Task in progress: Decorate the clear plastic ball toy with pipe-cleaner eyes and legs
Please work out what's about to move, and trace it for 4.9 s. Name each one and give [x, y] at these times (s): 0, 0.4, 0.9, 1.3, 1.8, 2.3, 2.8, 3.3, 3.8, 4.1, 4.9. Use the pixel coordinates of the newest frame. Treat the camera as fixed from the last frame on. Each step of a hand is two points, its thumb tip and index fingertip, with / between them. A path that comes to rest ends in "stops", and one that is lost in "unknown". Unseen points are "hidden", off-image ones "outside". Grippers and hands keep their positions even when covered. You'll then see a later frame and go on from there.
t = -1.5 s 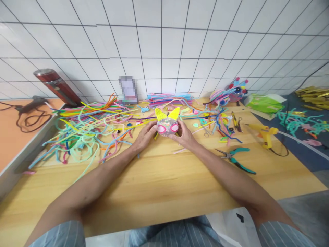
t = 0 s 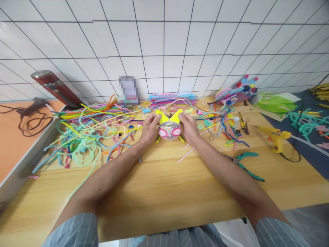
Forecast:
left hand: [162, 114]/[160, 120] [166, 128]/[163, 117] [173, 140]/[166, 122] [173, 138]/[168, 122] [173, 136]/[168, 122] [173, 136]/[167, 124] [173, 136]/[167, 124] [174, 136]/[167, 122] stops
right hand: [178, 113]/[178, 118] [176, 125]/[175, 116] [172, 137]/[176, 122] [173, 138]/[177, 120] [180, 137]/[177, 125] [180, 137]/[177, 126] [177, 137]/[178, 124] [176, 137]/[179, 122] [176, 136]/[177, 125] [176, 137]/[178, 122] [175, 135]/[177, 122]

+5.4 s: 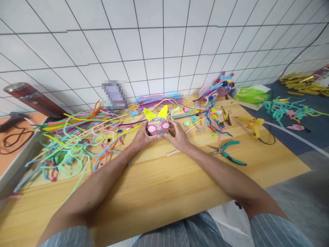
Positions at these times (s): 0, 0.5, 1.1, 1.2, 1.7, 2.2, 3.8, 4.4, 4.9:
left hand: [162, 136]/[153, 121] [162, 136]/[153, 121] [148, 124]/[144, 114] [151, 126]/[146, 114] [162, 136]/[156, 123] [160, 134]/[156, 119] [186, 180]/[193, 165] [140, 144]/[143, 145] [78, 115]/[83, 114]
right hand: [164, 134]/[166, 120] [165, 134]/[166, 121] [165, 133]/[168, 120] [164, 134]/[167, 121] [164, 133]/[165, 120] [163, 132]/[164, 120] [156, 139]/[156, 131] [153, 172]/[149, 172] [155, 178]/[148, 185]

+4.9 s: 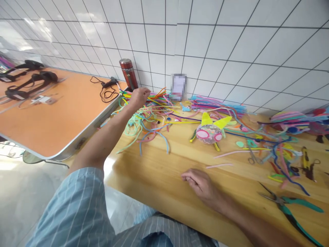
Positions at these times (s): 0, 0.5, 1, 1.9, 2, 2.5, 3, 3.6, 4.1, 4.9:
bunch of multicolored pipe cleaners: [151, 99] [150, 102] [148, 99] [141, 77] [145, 86] [152, 104] [153, 104] [154, 105] [151, 105] [156, 100]
left hand: [149, 93]/[150, 94] [155, 108]/[157, 103] [150, 105]/[153, 94] [140, 82]/[143, 72] [145, 88]/[149, 80] [157, 110]/[162, 102] [159, 106]/[161, 108] [162, 109]/[163, 103] stops
right hand: [188, 177]/[181, 179] [187, 177]/[181, 180] [187, 176]/[181, 180] [187, 176]/[181, 180] [187, 176]/[181, 180] [187, 177]/[181, 180] [187, 176]/[181, 180] [187, 175]/[180, 178] [168, 129]/[166, 131] [168, 107]/[168, 109]

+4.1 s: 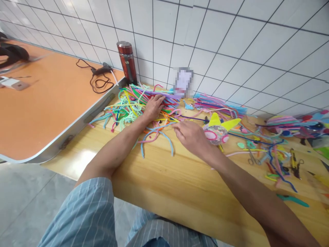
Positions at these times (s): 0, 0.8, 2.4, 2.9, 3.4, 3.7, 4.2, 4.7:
bunch of multicolored pipe cleaners: [153, 99] [158, 95] stops
right hand: [175, 129]/[172, 130] [172, 104]/[171, 105] [174, 187]/[169, 185] [181, 187]/[178, 190] [181, 186]/[177, 188] [180, 185]/[175, 187] [174, 189]/[171, 187] [169, 193]/[167, 189]

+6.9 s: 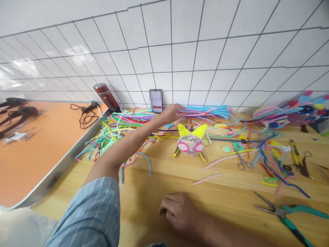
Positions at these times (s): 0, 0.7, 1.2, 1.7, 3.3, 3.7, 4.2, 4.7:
bunch of multicolored pipe cleaners: [131, 119] [127, 117] [127, 115] [126, 112] hidden [130, 122] stops
left hand: [181, 114]/[184, 109] [136, 120]/[137, 118] unknown

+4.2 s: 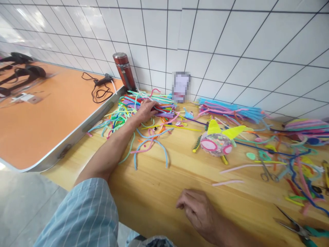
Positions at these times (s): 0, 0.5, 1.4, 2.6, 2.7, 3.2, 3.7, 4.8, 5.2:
bunch of multicolored pipe cleaners: [149, 106] [149, 107] [150, 106] [147, 106] [146, 106] [142, 104] stops
dark blue pipe cleaners: hidden hidden hidden hidden hidden [161, 107] [164, 106] [165, 117] [180, 146]
left hand: [156, 112]/[159, 107] [156, 113]/[159, 110] [157, 113]/[162, 107] [156, 114]/[160, 112] [157, 114]/[160, 112] [160, 111]/[164, 110] [160, 112]/[165, 104] [158, 110]/[163, 105] [157, 108]/[159, 103]
right hand: [185, 201]/[178, 210] [185, 201]/[179, 211] [186, 202]/[179, 211] [182, 189]/[176, 197] [177, 167]/[171, 172] [167, 107]/[165, 109] [169, 107]/[170, 107] [182, 124]/[184, 128] [206, 170]/[204, 173]

